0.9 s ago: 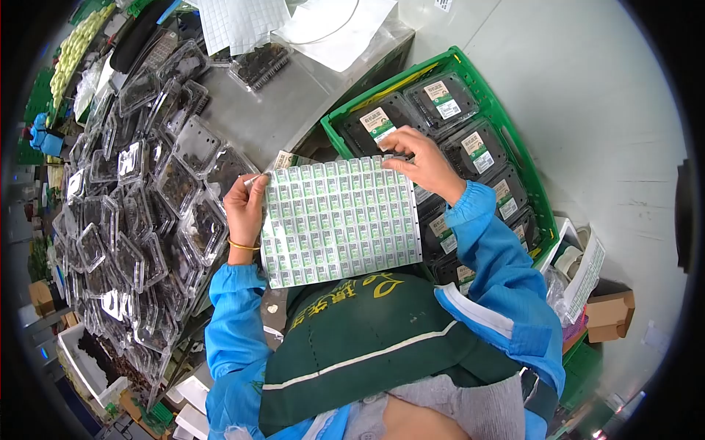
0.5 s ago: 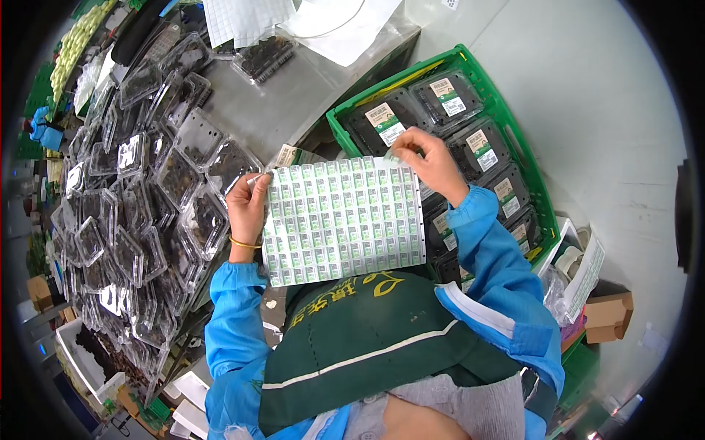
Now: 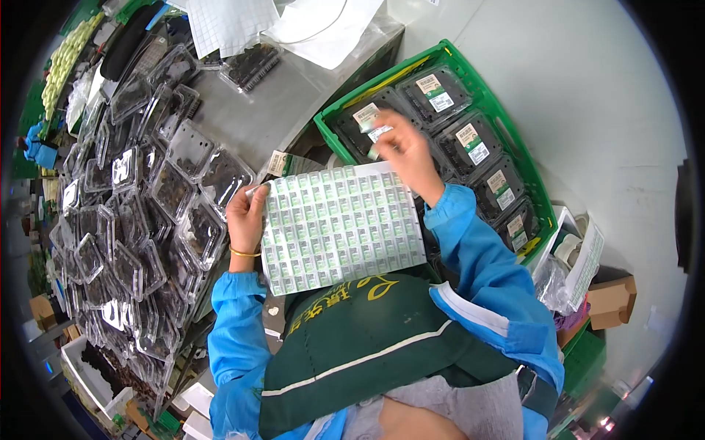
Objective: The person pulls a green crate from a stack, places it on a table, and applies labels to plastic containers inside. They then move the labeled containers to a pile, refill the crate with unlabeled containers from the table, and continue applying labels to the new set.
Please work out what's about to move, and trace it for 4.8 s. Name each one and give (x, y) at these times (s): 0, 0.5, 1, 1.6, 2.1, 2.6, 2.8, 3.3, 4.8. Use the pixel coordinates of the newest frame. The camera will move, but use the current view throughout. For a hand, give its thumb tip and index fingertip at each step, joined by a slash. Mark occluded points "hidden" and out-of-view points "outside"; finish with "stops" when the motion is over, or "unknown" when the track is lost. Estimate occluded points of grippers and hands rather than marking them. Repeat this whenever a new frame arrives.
sheet of green and white labels: (342, 228) (334, 232) (361, 231) (407, 240) (424, 240) (428, 240) (434, 241) (447, 243) (419, 229)
small green and white sticker: (367, 125) (401, 113) stops
small green and white sticker: hidden (430, 104) (434, 159) stops
small green and white sticker: hidden hidden hidden hidden (497, 235) (489, 261) (489, 261) hidden hidden
small green and white sticker: hidden hidden hidden hidden (515, 224) (524, 245) (533, 222) (546, 221) hidden
left hand: (263, 190)/(265, 191) (253, 201)/(256, 201) (285, 184)/(286, 184) (363, 172)/(359, 169) (394, 164)/(390, 163) (400, 165)/(396, 165) (405, 166)/(400, 166) (420, 172)/(415, 170) (378, 166)/(373, 165)
right hand: (380, 146)/(377, 117) (425, 116)/(436, 101) (464, 169)/(471, 164) (472, 197)/(474, 189) (504, 236)/(508, 227) (512, 250)/(521, 245) (530, 223)/(531, 224) (493, 196)/(490, 188) (456, 146)/(451, 140)

